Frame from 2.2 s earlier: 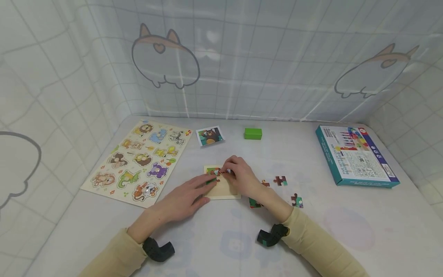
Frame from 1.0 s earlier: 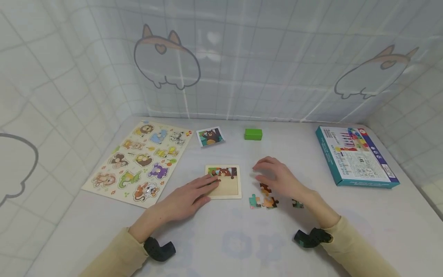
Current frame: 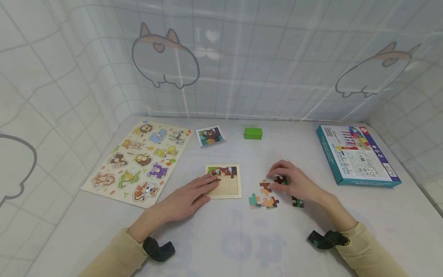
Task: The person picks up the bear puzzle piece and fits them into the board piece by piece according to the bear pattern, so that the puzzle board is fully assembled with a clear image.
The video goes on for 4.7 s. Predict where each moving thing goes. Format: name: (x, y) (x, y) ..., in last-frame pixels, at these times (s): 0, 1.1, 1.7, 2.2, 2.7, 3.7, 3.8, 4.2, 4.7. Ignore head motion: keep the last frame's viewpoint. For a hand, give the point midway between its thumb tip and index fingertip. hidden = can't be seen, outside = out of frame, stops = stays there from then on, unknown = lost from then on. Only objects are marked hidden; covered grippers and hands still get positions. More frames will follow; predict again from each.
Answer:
brown and orange bear face puzzle piece: (265, 186) (265, 183) (265, 179) (259, 176) (235, 172) (223, 176) stops
right hand: (263, 185) (263, 186) (264, 180) (257, 178) (233, 174) (220, 179) stops

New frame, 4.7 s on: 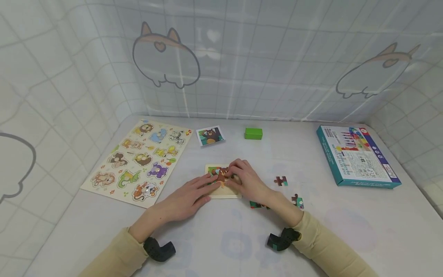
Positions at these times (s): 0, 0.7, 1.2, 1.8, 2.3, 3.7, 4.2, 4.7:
right hand: (220, 183) (218, 182) (219, 183) (219, 182) (229, 176) (279, 183) stops

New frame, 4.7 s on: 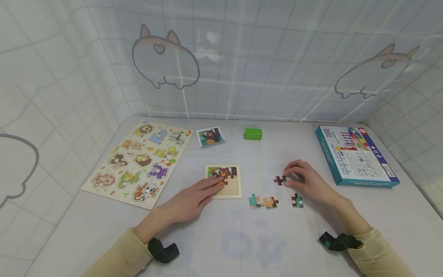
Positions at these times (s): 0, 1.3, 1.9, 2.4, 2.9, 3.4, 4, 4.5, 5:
dark brown and teal puzzle piece: (280, 180) (264, 174) (234, 171) (232, 175) stops
right hand: (280, 182) (263, 176) (233, 173) (230, 177) (230, 180) (230, 181) (230, 183) stops

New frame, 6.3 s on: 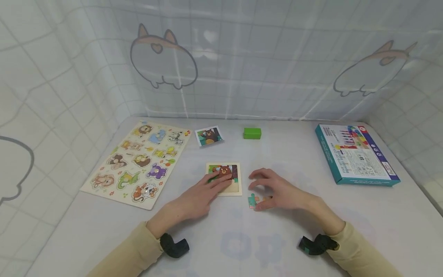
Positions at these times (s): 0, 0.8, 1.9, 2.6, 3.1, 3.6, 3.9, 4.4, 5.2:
teal corner puzzle piece: (253, 200) (252, 198) (250, 191) (245, 187) (221, 183) (218, 183) stops
left hand: (217, 190) (217, 190) (205, 190) (207, 189) (207, 188) (207, 188) (208, 190) stops
right hand: (246, 202) (249, 203) (248, 197) (244, 193) (219, 188) (215, 189) stops

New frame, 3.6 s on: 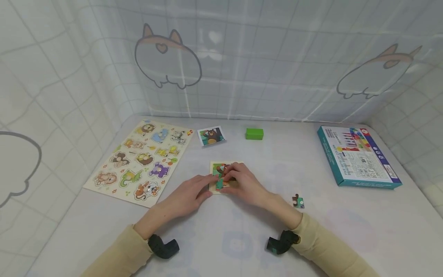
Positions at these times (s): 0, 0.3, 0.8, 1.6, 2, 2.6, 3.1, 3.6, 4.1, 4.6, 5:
right hand: (217, 189) (215, 189) (215, 188) (215, 187) (219, 183) (220, 182) (220, 182) (231, 178) (261, 185) (264, 192) (264, 197)

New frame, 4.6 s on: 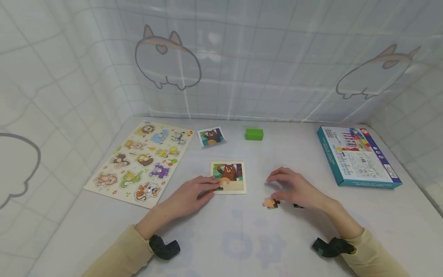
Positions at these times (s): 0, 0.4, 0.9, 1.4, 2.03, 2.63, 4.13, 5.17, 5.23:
orange and brown bear belly puzzle piece: (271, 202) (270, 202) (271, 202) (270, 200) (268, 196) (266, 193) (230, 182) stops
right hand: (264, 192) (264, 197) (264, 203) (265, 204) (264, 200) (262, 198) (227, 186) (222, 187) (222, 187)

